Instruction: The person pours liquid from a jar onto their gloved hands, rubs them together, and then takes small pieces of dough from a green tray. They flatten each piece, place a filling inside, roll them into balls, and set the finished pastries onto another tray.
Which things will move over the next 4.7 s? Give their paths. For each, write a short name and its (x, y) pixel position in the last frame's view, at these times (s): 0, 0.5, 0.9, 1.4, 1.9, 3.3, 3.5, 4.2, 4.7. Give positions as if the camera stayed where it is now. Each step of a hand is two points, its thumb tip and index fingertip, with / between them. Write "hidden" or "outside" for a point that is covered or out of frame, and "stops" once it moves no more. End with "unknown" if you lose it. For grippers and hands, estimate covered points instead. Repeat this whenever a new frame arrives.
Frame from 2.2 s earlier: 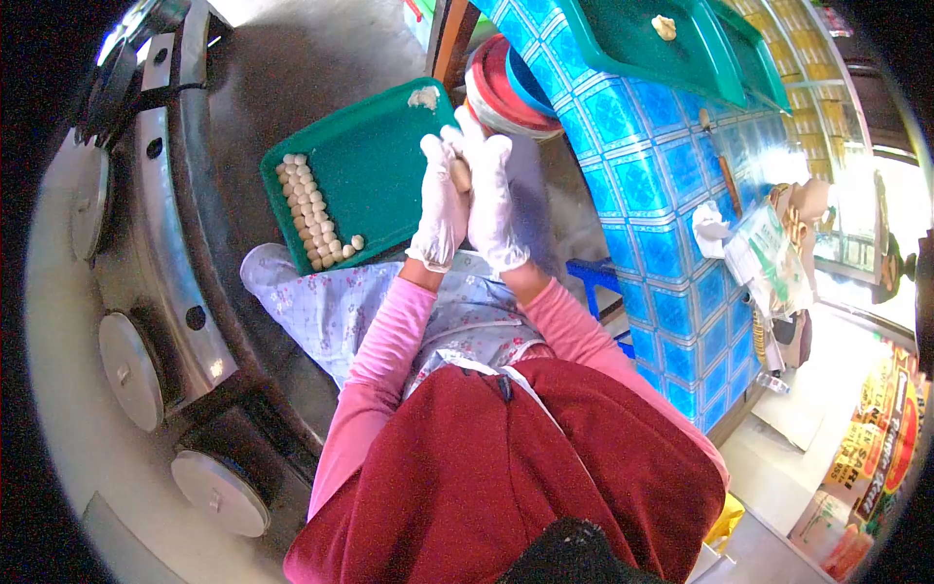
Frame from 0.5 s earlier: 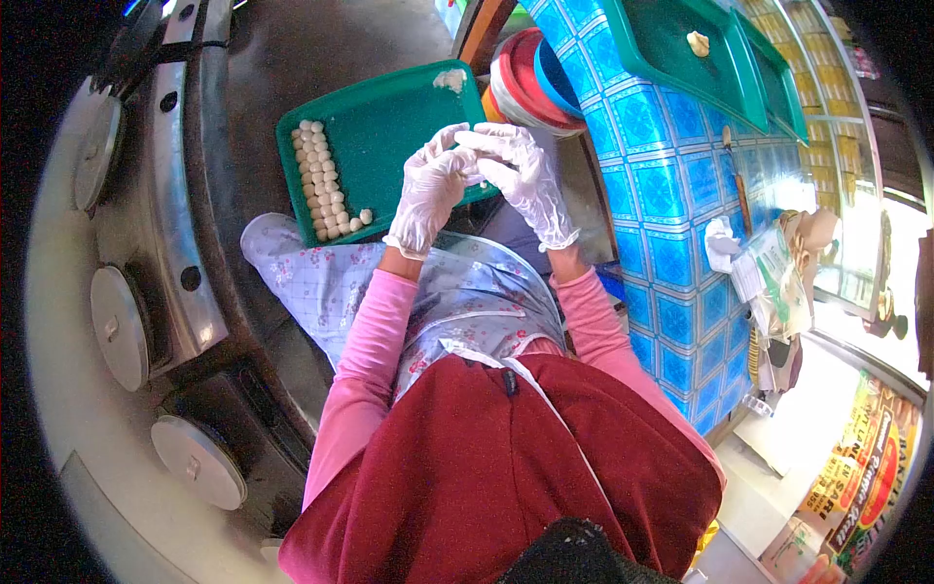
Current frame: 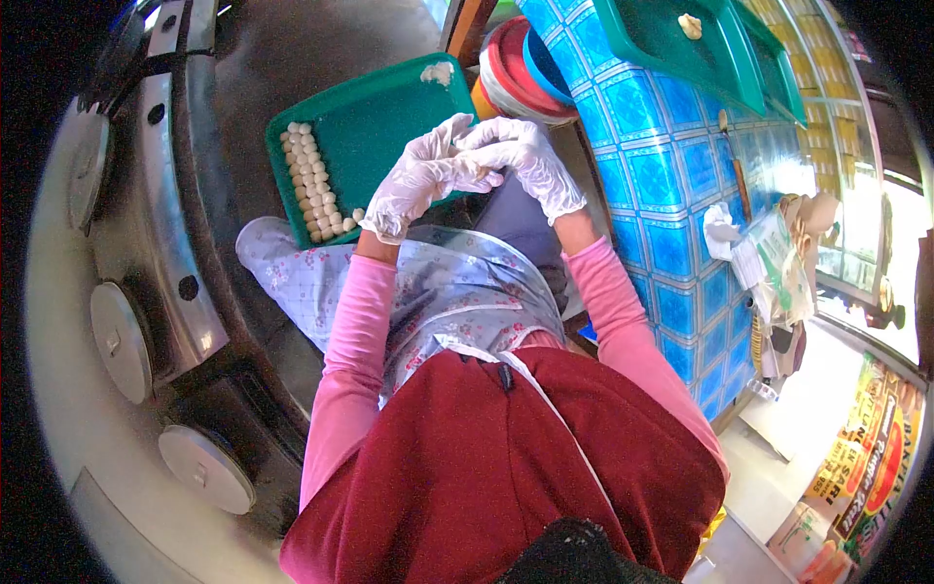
round filled dough pastry: (467, 153) (485, 146) (505, 173) (519, 170) (506, 163) (508, 142) (511, 145) stops
left hand: (475, 163)/(475, 120) (475, 153)/(484, 126) (509, 167)/(519, 137) (517, 173)/(522, 138) (495, 144)/(503, 126) (508, 154)/(509, 111) (516, 153)/(513, 110) (509, 135)/(514, 114) (518, 138)/(527, 113)
right hand: (478, 148)/(471, 152) (508, 137)/(483, 141) (514, 168)/(503, 164) (525, 172)/(517, 173) (554, 138)/(532, 154) (522, 157)/(524, 135) (527, 153)/(526, 134) (547, 166)/(539, 137) (540, 156)/(536, 142)

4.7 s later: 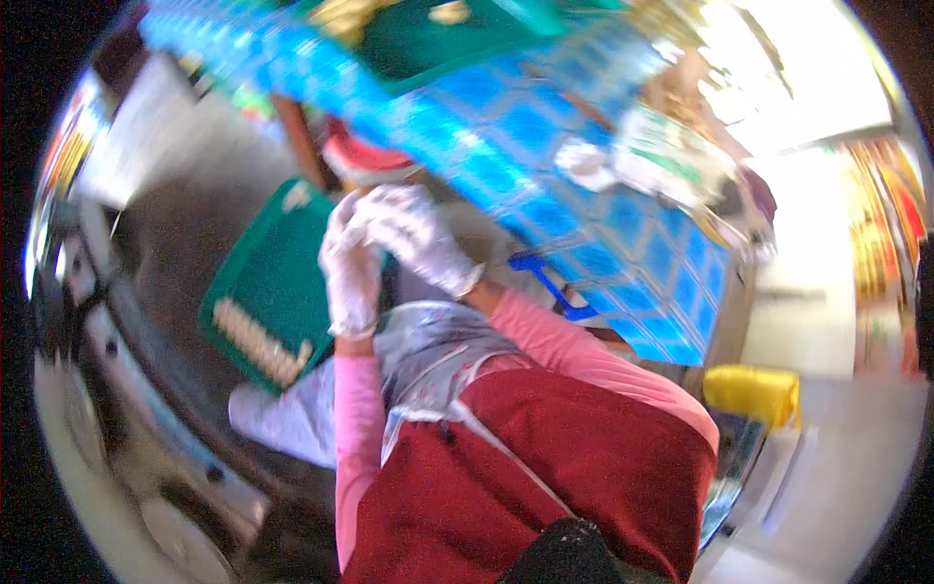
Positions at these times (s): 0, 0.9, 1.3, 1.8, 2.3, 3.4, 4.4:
round filled dough pastry: (359, 226) (362, 231) (306, 257) (314, 255) outside (364, 30) (434, 46)
green plastic tray: outside outside outside outside outside outside (557, 50)
green tray with yellow filling pieces: (430, 32) (430, 32) (430, 32) (430, 32) (430, 32) (432, 8) outside
small wooden-handled spatula: (581, 102) (581, 102) (581, 102) (581, 102) (581, 102) (581, 102) (524, 111)
left hand: (359, 222)/(358, 194) (329, 210)/(358, 187) (254, 245)/(306, 184) (266, 234)/(324, 201) (227, 313)/(266, 276) (366, 38)/(360, 53) (427, 58)/(420, 88)
right hand: (379, 226)/(370, 216) (352, 241)/(339, 228) (329, 255)/(313, 226) (329, 268)/(319, 256) outside (572, 31)/(573, 19) (550, 123)/(572, 116)

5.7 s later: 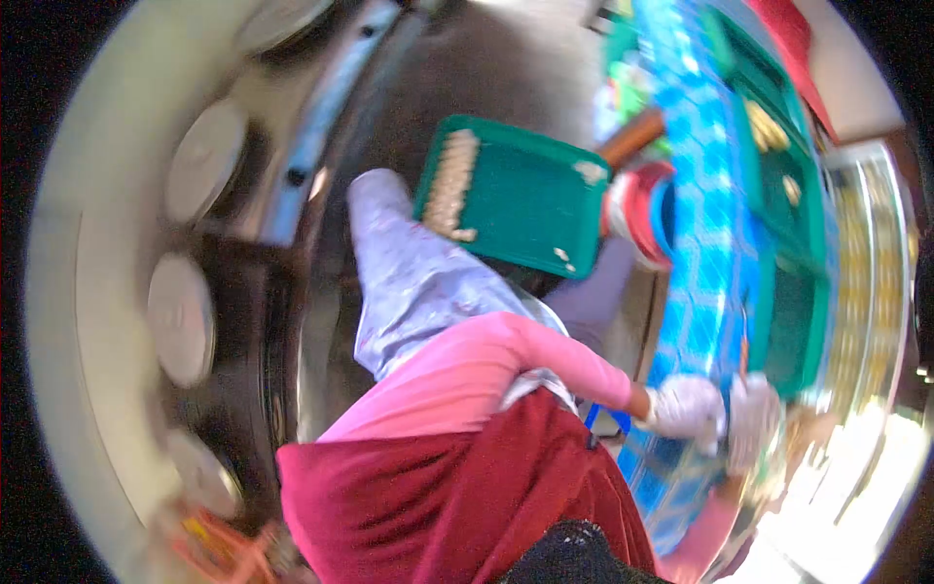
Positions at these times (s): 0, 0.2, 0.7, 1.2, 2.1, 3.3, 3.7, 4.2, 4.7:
small wooden-handled spatula: (744, 347) (781, 340) (448, 165) (186, 365) (573, 178) hidden hidden hidden hidden
crumpled white tissue: (709, 435) (743, 435) hidden hidden (710, 447) stops
left hand: (708, 438)/(702, 426) (711, 449)/(713, 432) (472, 209)/(485, 205) (203, 371)/(212, 368) (555, 254)/(553, 242) (507, 194)/(514, 189) (572, 201)/(580, 197) (560, 201)/(569, 197) (536, 191)/(542, 189)
right hand: (741, 389)/(741, 393) (776, 382)/(778, 389) (489, 208)/(493, 200) (324, 272)/(327, 251) (564, 229)/(564, 225) (740, 550)/(738, 558) (727, 544)/(728, 548) (739, 520)/(740, 526) (756, 528)/(749, 536)

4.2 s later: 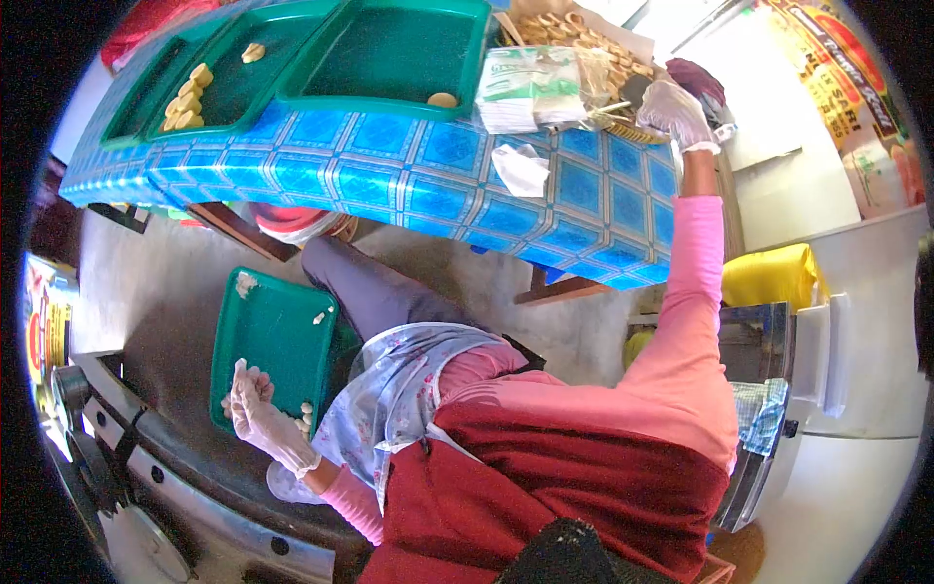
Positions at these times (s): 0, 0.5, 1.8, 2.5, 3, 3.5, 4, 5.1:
green and white tissue pack: (531, 88) (531, 88) (531, 88) (531, 88) (531, 88) (524, 90) outside outside
metal turner with wide blade: (616, 107) (616, 107) (616, 107) (616, 107) (616, 107) (616, 107) (616, 107) (635, 100)
small white dough piece: hidden hidden (226, 404) (236, 322) hidden hidden hidden hidden
left hand: (242, 379)/(241, 365) (243, 391)/(243, 379) (271, 466)/(266, 460) (294, 362)/(260, 359) (296, 362)/(271, 352) stops
right hand: (643, 112)/(652, 108) (658, 91)/(668, 98) (228, 411)/(229, 400) (250, 322)/(244, 321) (626, 91)/(630, 93) (569, 84)/(567, 85) outside (595, 88)/(602, 85)

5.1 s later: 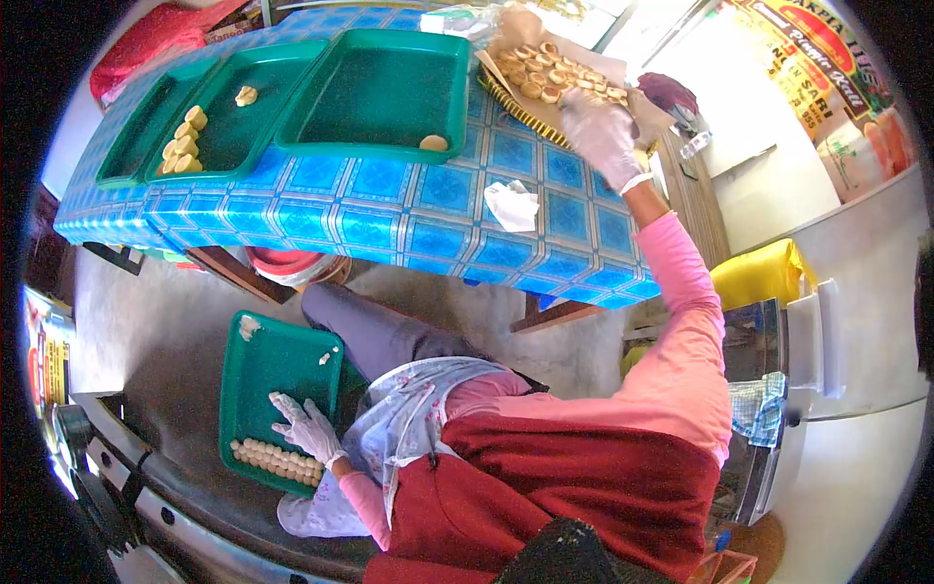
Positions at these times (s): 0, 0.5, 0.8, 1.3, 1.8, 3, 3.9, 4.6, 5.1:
metal turner with wide blade: (613, 128) (670, 118) (645, 103) (658, 119) (652, 138) (614, 172) (614, 172) (630, 149) (651, 210)
right hand: (574, 120)/(580, 116) (674, 120)/(668, 106) (649, 150)/(643, 136) (654, 155)/(651, 154) (646, 162)/(645, 157) (601, 138)/(590, 125) (554, 110)/(556, 107) (646, 177)/(650, 176) (713, 212)/(722, 208)

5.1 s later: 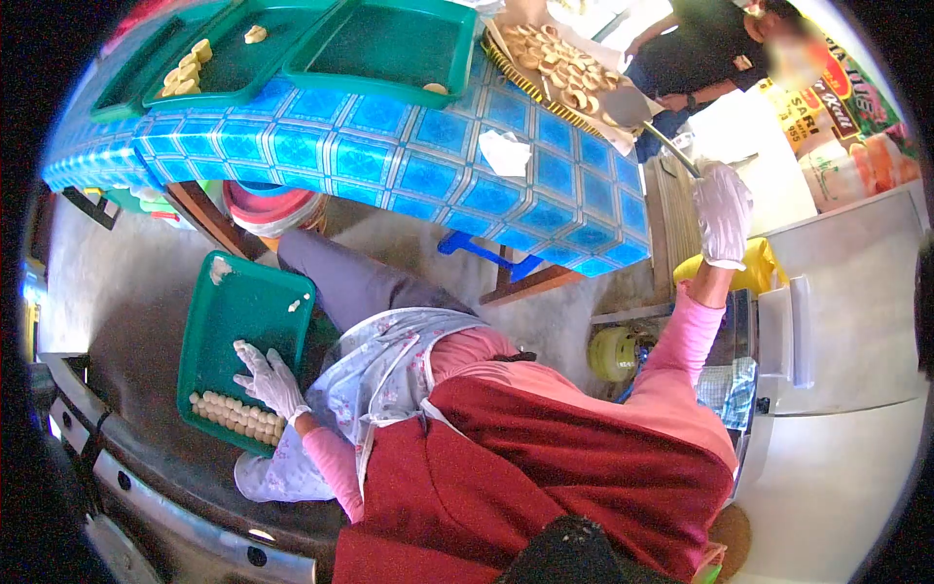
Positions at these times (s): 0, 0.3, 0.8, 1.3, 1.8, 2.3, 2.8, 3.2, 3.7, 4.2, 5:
metal turner with wide blade: (649, 130) (642, 132) (627, 98) (611, 141) hidden hidden hidden hidden hidden (604, 121) hidden
lump of yellow filling: (255, 34) (255, 34) (255, 34) (255, 34) (255, 34) (255, 34) (255, 34) (255, 34) (255, 34) (239, 32) (184, 61)
right hand: (696, 178)/(705, 175) (698, 182)/(703, 173) (688, 156)/(692, 152) (631, 144)/(633, 140) (302, 227)/(282, 222) (206, 341)/(173, 355) (208, 358)/(177, 377) (237, 336)/(220, 346) (253, 332)/(236, 338) (213, 33)/(212, 39) (161, 85)/(169, 78)

